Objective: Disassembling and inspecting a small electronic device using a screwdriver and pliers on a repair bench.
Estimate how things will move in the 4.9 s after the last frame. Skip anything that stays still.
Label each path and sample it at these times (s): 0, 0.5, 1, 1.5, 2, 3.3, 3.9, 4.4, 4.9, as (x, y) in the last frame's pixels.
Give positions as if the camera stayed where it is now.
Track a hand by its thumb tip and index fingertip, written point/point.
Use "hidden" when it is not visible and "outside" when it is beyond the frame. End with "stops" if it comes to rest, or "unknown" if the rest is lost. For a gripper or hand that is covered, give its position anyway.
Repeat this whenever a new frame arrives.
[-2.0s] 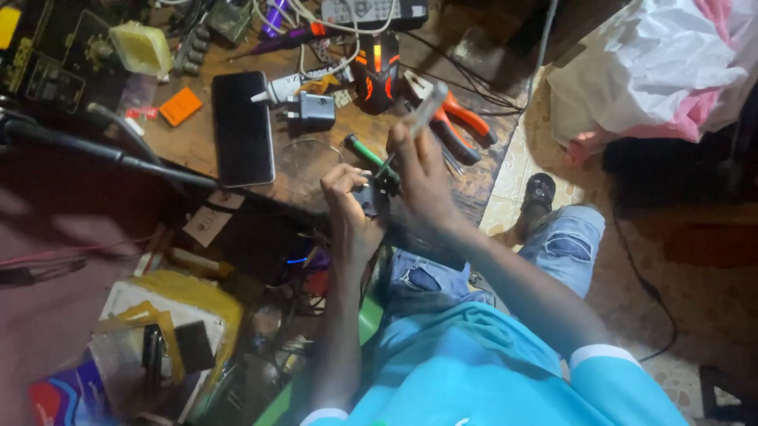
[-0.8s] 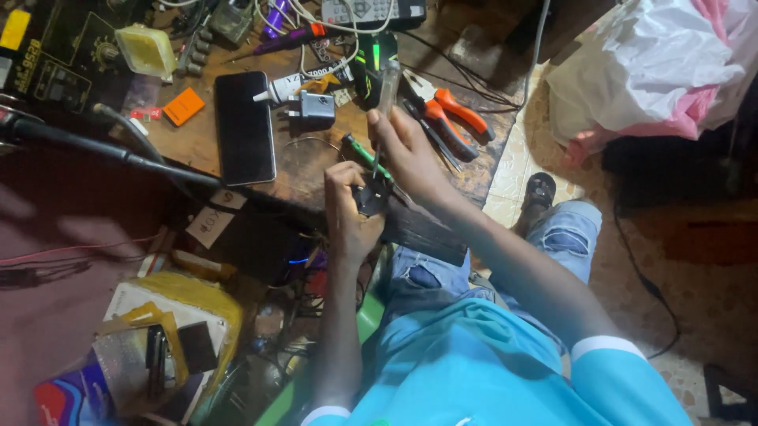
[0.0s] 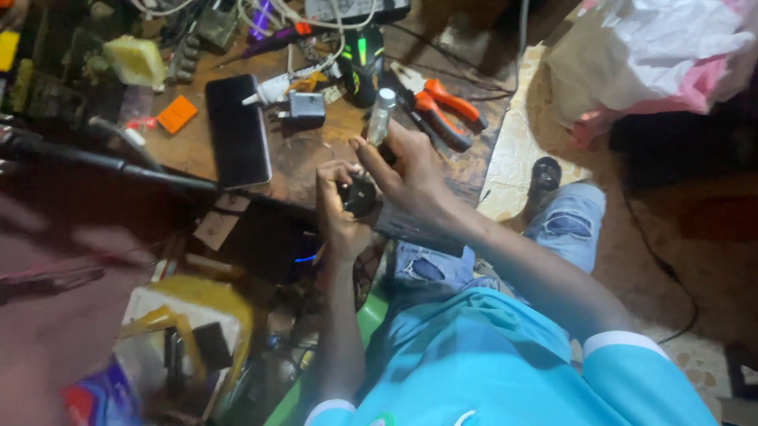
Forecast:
clear-handled screwdriver: (378, 127) (393, 127) (421, 131) (426, 186) (442, 179) (453, 197) (486, 236) (484, 232) (467, 215)
black charger housing: (359, 196) (358, 196) (353, 196) (356, 197) (361, 193) (350, 192) (371, 185) (390, 197) (388, 199)
black three-pin plug cover: (360, 194) (360, 195) (354, 193) (358, 194) (362, 189) (352, 188) (370, 179) (389, 192) (388, 194)
thin metal pin: hidden hidden (371, 176) hidden hidden (395, 162) stops
left hand: (379, 196)/(351, 187) (375, 189)/(349, 188) (381, 184)/(349, 185) (387, 188)/(351, 184) (379, 182)/(353, 183) (375, 176)/(345, 186) (389, 184)/(366, 179) (367, 183)/(376, 185) (369, 181)/(380, 188)
right hand: (355, 143)/(365, 150) (378, 122)/(378, 146) (384, 140)/(392, 149) (374, 182)/(398, 186) (406, 162)/(406, 179) (399, 195)/(400, 205) (465, 293)/(448, 215) (461, 231)/(442, 228) (444, 215)/(431, 222)

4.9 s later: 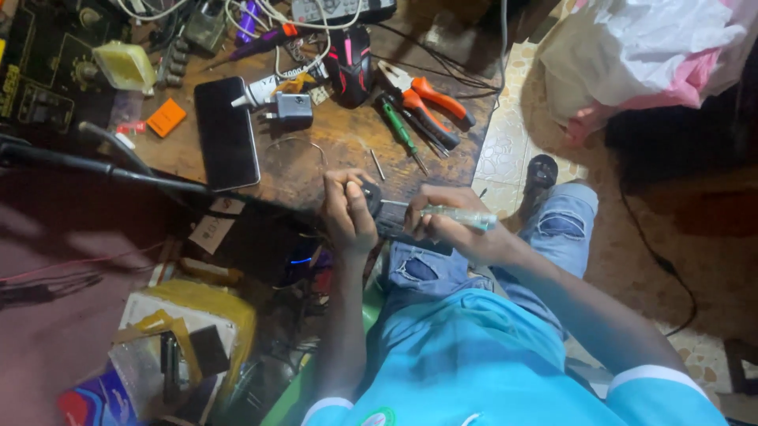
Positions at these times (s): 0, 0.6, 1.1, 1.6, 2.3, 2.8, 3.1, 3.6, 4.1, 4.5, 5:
clear-handled screwdriver: (444, 213) (439, 209) (419, 190) (424, 242) (433, 233) (450, 222) (451, 229) (445, 226) (443, 220) stops
left hand: (348, 182)/(361, 189) (349, 183)/(361, 187) (356, 187)/(367, 187) (342, 187)/(351, 182) (379, 189)/(357, 182) (345, 198)/(360, 185) (355, 166)/(372, 176) (353, 171)/(371, 187) stops
right hand: (420, 214)/(410, 220) (407, 211)/(407, 231) (390, 190)/(392, 216) (400, 234)/(386, 236) (408, 222)/(395, 225) (419, 218)/(416, 226) (426, 224)/(413, 228) (418, 226)/(418, 237) (416, 219)/(412, 232) (415, 222)/(406, 229) (413, 225)/(409, 234)

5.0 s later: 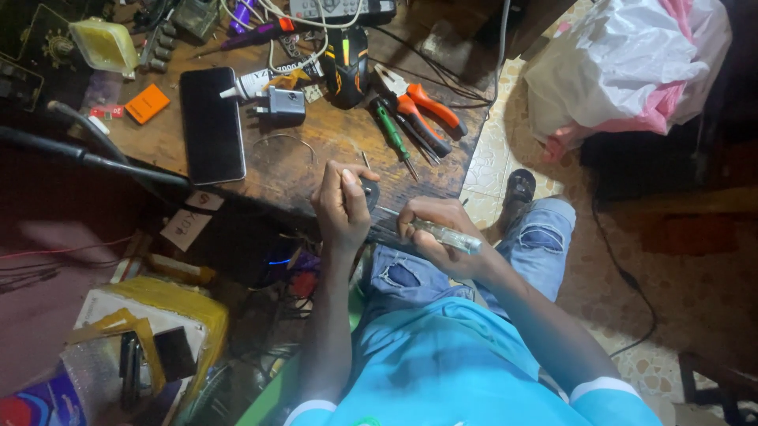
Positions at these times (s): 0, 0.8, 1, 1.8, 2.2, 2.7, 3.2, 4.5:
clear-handled screwdriver: (434, 231) (426, 236) (424, 246) (408, 262) (388, 261) (441, 263) (440, 255) (452, 227)
black charger housing: (367, 195) (365, 195) (363, 194) (359, 199) (359, 199) (371, 200) (374, 197) (389, 193)
black three-pin plug cover: (368, 192) (365, 192) (363, 190) (360, 195) (355, 194) (371, 194) (375, 192) (390, 189)
left hand: (345, 170)/(360, 189) (338, 172)/(359, 188) (334, 172)/(354, 189) (324, 173)/(348, 192) (309, 172)/(343, 188) (330, 202)/(361, 179) (337, 214)/(371, 180) (382, 187)/(394, 176)
right hand: (408, 231)/(402, 240) (388, 227)/(388, 243) (400, 237)/(388, 247) (381, 249)/(373, 255) (369, 247)/(365, 248) (414, 258)/(399, 255) (413, 247)/(399, 253) (424, 219)/(417, 231)

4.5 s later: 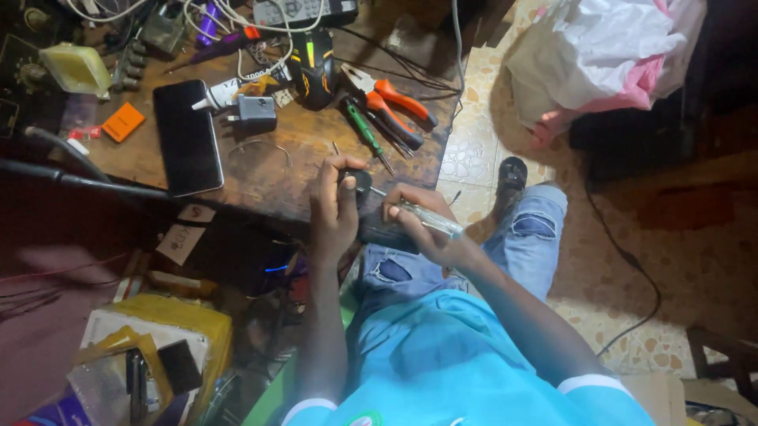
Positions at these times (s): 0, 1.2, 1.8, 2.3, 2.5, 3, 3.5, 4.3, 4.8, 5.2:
clear-handled screwdriver: (420, 213) (418, 183) (418, 230) (426, 230) (395, 217) (403, 213) (403, 214) (434, 246) (455, 284) (457, 272)
black charger housing: (356, 185) (360, 184) (351, 182) (350, 189) (361, 193) (359, 193) (358, 191) (379, 230) (386, 273) (388, 269)
black three-pin plug cover: (356, 181) (361, 182) (352, 180) (340, 184) (340, 186) (318, 194) (300, 176) (306, 171) stops
left hand: (347, 179)/(362, 168) (341, 173)/(360, 170) (333, 176)/(353, 166) (328, 182)/(334, 153) (308, 187)/(346, 170) (275, 185)/(319, 172) (276, 156)/(294, 155) (349, 241)/(349, 202) (380, 276)/(381, 235) (380, 272)/(387, 239)
right hand: (391, 207)/(388, 220) (386, 187)/(384, 204) (387, 216)/(382, 231) (392, 219)/(402, 217) (361, 218)/(380, 192) (368, 211)/(383, 193) (364, 209)/(378, 194) (381, 248)/(417, 236) (410, 273)/(429, 276) (411, 276)/(430, 269)

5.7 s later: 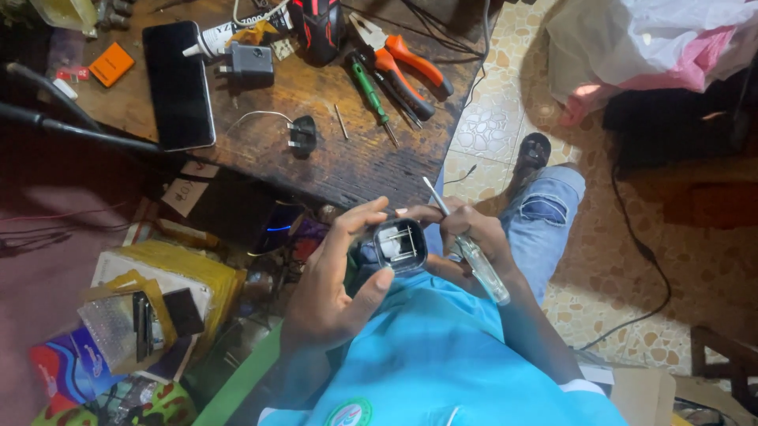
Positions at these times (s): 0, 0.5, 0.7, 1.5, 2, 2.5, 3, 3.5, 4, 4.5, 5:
clear-handled screwdriver: (474, 254) (484, 276) (488, 286) (551, 307) (432, 240) (420, 250) (431, 248) stops
black charger housing: (398, 246) (401, 261) (404, 268) (398, 248) (379, 206) (377, 202) (382, 199) stops
left hand: (389, 272)/(385, 217) (397, 307)/(398, 228) (392, 324)/(399, 236) (408, 291)/(392, 217) (387, 214)/(371, 182) (387, 215)/(370, 180) (392, 215)/(370, 179) (391, 218)/(370, 179) (388, 214)/(368, 174) (396, 215)/(372, 177) (396, 217)/(372, 175)
right hand: (427, 261)/(447, 253) (453, 243)/(458, 260) (439, 290)/(467, 276) (523, 310)/(515, 307) (404, 229)/(409, 218) (391, 232)/(392, 224) (402, 234)/(401, 226) (393, 228)/(390, 219) (396, 232)/(389, 215) (397, 232)/(394, 220) (402, 230)/(399, 222)

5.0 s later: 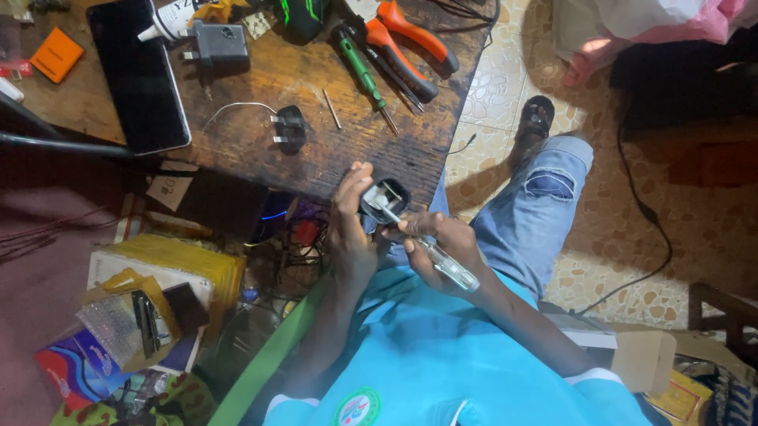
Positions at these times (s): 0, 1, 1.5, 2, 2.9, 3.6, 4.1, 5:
clear-handled screwdriver: (437, 256) (446, 247) (455, 244) (449, 241) (448, 230) (460, 237) (452, 236) (400, 257)
left hand: (401, 224)/(371, 176) (401, 219)/(374, 176) (405, 216)/(378, 178) (404, 215)/(380, 180) (407, 216)/(378, 179) (410, 221)/(379, 179) (406, 226)/(382, 182) (410, 210)/(382, 181)
right hand: (408, 235)/(404, 227) (410, 235)/(410, 233) (419, 223)/(422, 226) (414, 228)/(415, 229) (408, 224)/(414, 223) (419, 231)/(424, 235) (416, 224)/(420, 224) (417, 249)/(391, 204)

